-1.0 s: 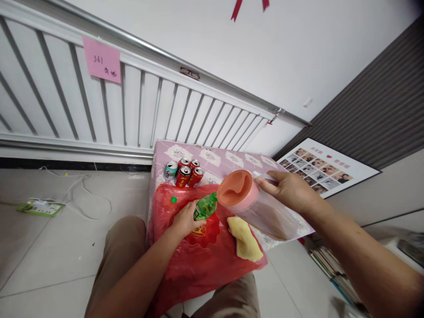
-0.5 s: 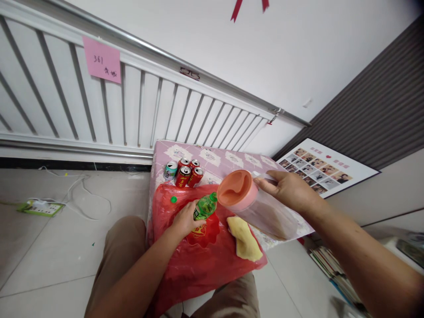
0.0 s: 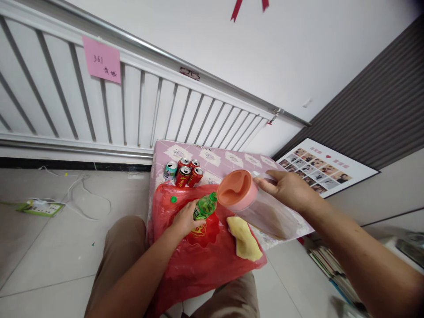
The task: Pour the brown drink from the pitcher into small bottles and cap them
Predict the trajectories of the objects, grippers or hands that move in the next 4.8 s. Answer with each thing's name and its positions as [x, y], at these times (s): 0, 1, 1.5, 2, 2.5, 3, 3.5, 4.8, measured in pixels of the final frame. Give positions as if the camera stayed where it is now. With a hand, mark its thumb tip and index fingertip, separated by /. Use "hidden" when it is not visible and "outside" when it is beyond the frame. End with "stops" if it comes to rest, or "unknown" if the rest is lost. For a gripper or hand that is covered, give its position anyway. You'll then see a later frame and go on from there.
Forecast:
clear pitcher with orange lid: [255, 205] [255, 205] [250, 205] [243, 193] [238, 186] [225, 184] stops
small green plastic bottle: [205, 208] [205, 208] [204, 208] [201, 209] [198, 210] stops

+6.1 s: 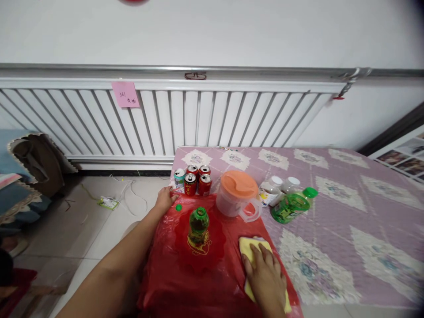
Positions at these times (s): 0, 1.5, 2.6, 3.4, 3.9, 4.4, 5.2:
green bottle cap: [179, 208] [177, 206] [203, 276] [229, 273] [208, 214] [200, 210] [200, 210]
left hand: [176, 195]/[172, 187] [175, 208]/[178, 200] [204, 283]/[203, 271] [190, 235]/[185, 210] [203, 231]/[199, 206] stops
right hand: [247, 256]/[252, 246] [247, 254]/[255, 244] [205, 289]/[201, 268] [232, 271]/[227, 263] [207, 218]/[208, 205] [202, 215]/[197, 202] [200, 215]/[201, 202]

